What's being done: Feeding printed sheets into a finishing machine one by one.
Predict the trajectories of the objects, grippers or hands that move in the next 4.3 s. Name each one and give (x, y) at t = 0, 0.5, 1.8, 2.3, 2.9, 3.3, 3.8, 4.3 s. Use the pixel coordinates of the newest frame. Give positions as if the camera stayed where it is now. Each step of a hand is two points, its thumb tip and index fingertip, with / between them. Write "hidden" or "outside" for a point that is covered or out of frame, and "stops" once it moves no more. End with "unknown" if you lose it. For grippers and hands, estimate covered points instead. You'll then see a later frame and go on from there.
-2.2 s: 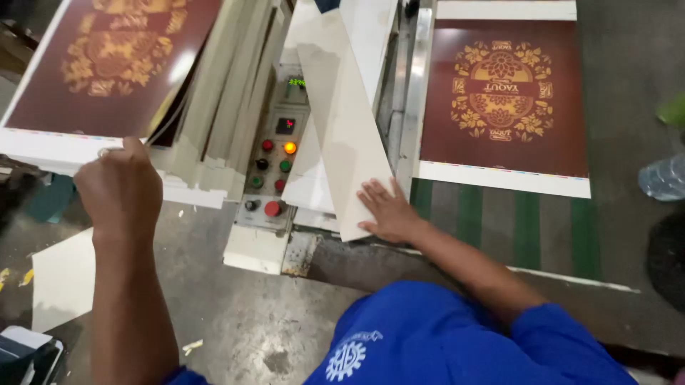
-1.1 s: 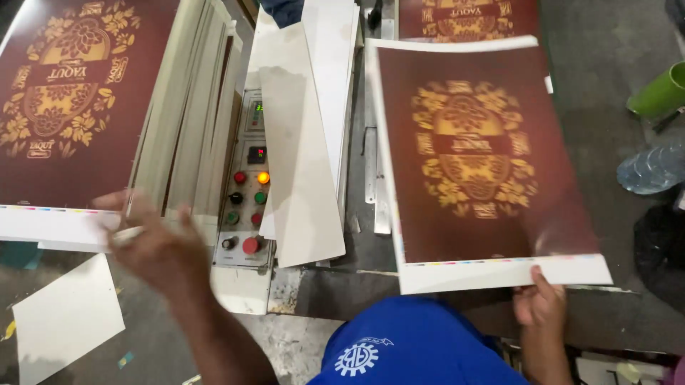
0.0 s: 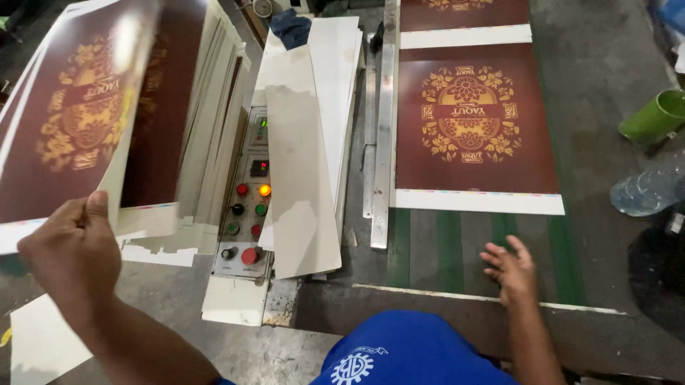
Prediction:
maroon and gold printed sheet: (80, 107) (247, 126) (453, 129) (402, 51) stops
maroon and gold printed sheet: (161, 102) (161, 102) (158, 99) (156, 91) (404, 118) (476, 162) (463, 144) (463, 93)
maroon and gold printed sheet: hidden hidden hidden hidden (138, 93) (192, 92) (231, 70) (275, 87)
left hand: (106, 204)/(110, 211) (422, 241)/(408, 217) (216, 236)/(211, 205) (227, 220)/(222, 201) (271, 266)/(264, 199) (232, 226)/(234, 203) (248, 190)/(245, 171) (359, 220)/(363, 197)
right hand: (504, 249)/(517, 238) (389, 255)/(393, 232) (522, 215)/(523, 211) (439, 212)/(438, 193) (510, 231)/(513, 223) (555, 276)/(560, 270) (531, 241)/(535, 234) (459, 230)/(465, 212)

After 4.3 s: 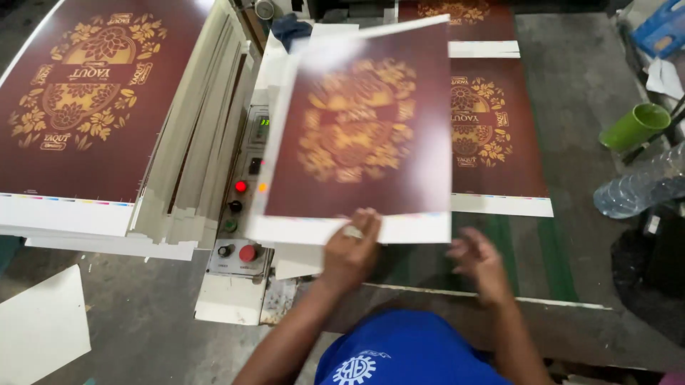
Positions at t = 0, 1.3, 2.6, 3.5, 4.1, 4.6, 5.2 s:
maroon and gold printed sheet: (359, 120) (470, 176) (466, 75) (466, 75) hidden hidden hidden
maroon and gold printed sheet: (88, 80) (98, 82) (366, 143) (482, 180) (457, 59) stops
maroon and gold printed sheet: hidden hidden (77, 84) (102, 80) (91, 101) (264, 156) (416, 167)
left hand: (370, 238)/(376, 215) (120, 190)/(100, 205) (307, 208)/(306, 185) (112, 201)/(99, 208) (92, 188)/(92, 199) (414, 224)/(403, 231) (193, 201)/(173, 184)
right hand: (460, 249)/(465, 230) (528, 290)/(534, 284) (453, 259)/(445, 259) (534, 301)/(536, 291) (504, 242)/(498, 238) (387, 284)/(382, 259) (489, 278)/(490, 271)

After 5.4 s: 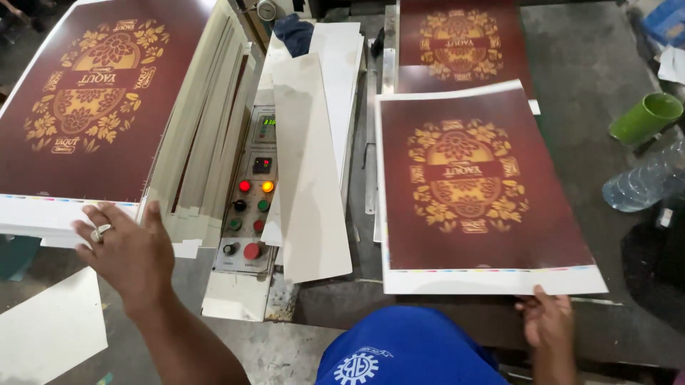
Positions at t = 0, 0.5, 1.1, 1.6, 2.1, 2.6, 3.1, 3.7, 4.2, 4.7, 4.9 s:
maroon and gold printed sheet: (462, 173) (485, 176) (489, 96) (489, 96) (489, 96) (489, 96) (489, 96) hidden hidden hidden hidden
maroon and gold printed sheet: (94, 86) (140, 87) (109, 106) (273, 141) (410, 134) (488, 172) (468, 126) (459, 31) stops
maroon and gold printed sheet: hidden hidden (81, 93) (81, 93) (81, 93) (81, 93) (104, 74) (122, 100) (312, 122) (491, 179) (487, 166)
maroon and gold printed sheet: hidden hidden hidden hidden hidden hidden hidden hidden (80, 97) (95, 96) (104, 86)
left hand: (153, 205)/(102, 209) (138, 207)/(114, 208) (85, 204)/(88, 213) (401, 221)/(399, 214) (231, 182)/(223, 173) (139, 201)/(105, 198) (114, 213)/(118, 220) (184, 171)/(181, 183) (418, 251)/(403, 216) (192, 201)/(136, 193) (166, 200)/(150, 199)
right hand: (538, 287)/(544, 276) (552, 299)/(558, 290) (522, 209)/(524, 203) (384, 274)/(377, 242) (490, 246)/(490, 240) (558, 285)/(564, 277) (520, 210)/(523, 205) (428, 223)/(428, 208) (431, 229)/(426, 221) (551, 281)/(560, 269) (542, 272)/(551, 262)

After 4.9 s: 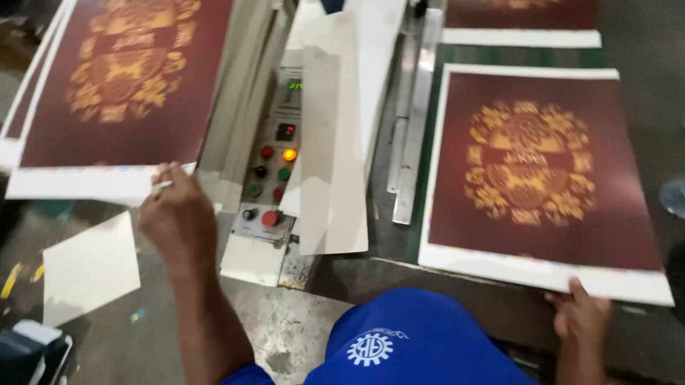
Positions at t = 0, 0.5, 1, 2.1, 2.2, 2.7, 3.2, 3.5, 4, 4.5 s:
maroon and gold printed sheet: (530, 163) (531, 103) (545, 53) (545, 53) (545, 53) (545, 53) hidden hidden hidden hidden
maroon and gold printed sheet: (131, 53) (160, 60) (244, 77) (531, 177) (536, 168) (554, 116) stops
maroon and gold printed sheet: hidden hidden (88, 115) (154, 73) (160, 78) (130, 88) (315, 106) (451, 104) (523, 180) (515, 130)
maroon and gold printed sheet: hidden hidden hidden hidden hidden (211, 85) (211, 85) (179, 85) (196, 85) (189, 93)
left hand: (191, 174)/(176, 172) (190, 187)/(184, 205) (365, 214)/(363, 198) (212, 189)/(198, 195) (225, 200)/(207, 197) (125, 184)/(137, 197) (448, 232)/(440, 218) (357, 216)/(335, 169) (229, 198)/(234, 180) (230, 200)/(230, 182)
right hand: (573, 280)/(584, 271) (564, 193)/(563, 188) (428, 238)/(424, 211) (575, 292)/(585, 282) (567, 271)/(572, 265) (559, 230)/(559, 223) (418, 254)/(421, 228) (532, 243)/(542, 225) (592, 307)/(600, 299) (564, 236)/(562, 232)

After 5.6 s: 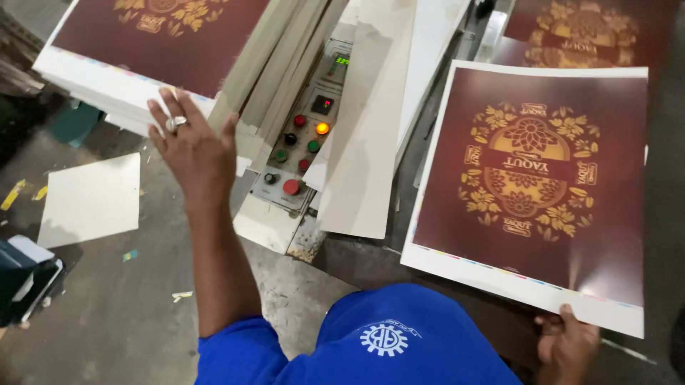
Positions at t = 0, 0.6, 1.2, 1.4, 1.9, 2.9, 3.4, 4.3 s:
maroon and gold printed sheet: (527, 171) (568, 187) (615, 122) (615, 122) (615, 122) (615, 122) hidden hidden
maroon and gold printed sheet: (161, 21) outside (249, 25) (324, 57) (429, 105) (549, 181) (560, 132) (560, 132)
maroon and gold printed sheet: hidden hidden hidden (219, 26) (219, 26) (240, 27) (233, 35) (408, 97)
left hand: (232, 115)/(175, 92) (200, 121)/(192, 132) (268, 152)/(265, 163) (406, 198)/(398, 204) (448, 219)/(444, 196) (245, 179)/(227, 185) (221, 163)/(217, 171) (473, 276)/(477, 244)
right hand: (564, 304)/(571, 299) (580, 325)/(594, 319) (560, 274)/(566, 264) (493, 242)/(492, 224) (496, 248)/(495, 239) (573, 311)/(582, 306) (568, 281)/(581, 275) (492, 244)/(491, 237)

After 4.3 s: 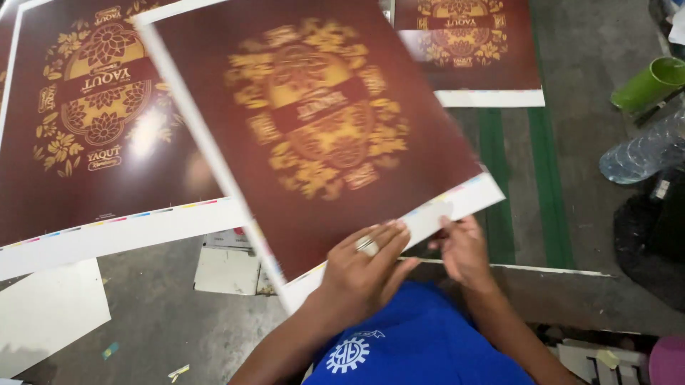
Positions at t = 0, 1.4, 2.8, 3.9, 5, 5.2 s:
maroon and gold printed sheet: (316, 109) (467, 81) (467, 81) hidden hidden hidden
maroon and gold printed sheet: (102, 94) (75, 117) (474, 152) (441, 50) stops
maroon and gold printed sheet: hidden (180, 117) (118, 107) (304, 81) (469, 138) (467, 120)
maroon and gold printed sheet: hidden hidden hidden (119, 121) (143, 96) (143, 103)
left hand: (412, 264)/(405, 233) (115, 222)/(115, 236) (200, 216)/(201, 204) (402, 254)/(396, 213) (194, 226)/(196, 213) (195, 227)/(196, 215)
right hand: (439, 220)/(437, 213) (491, 205)/(498, 194) (557, 261)/(562, 252) (417, 216)/(409, 197) (540, 234)/(546, 229) (541, 225)/(538, 223)

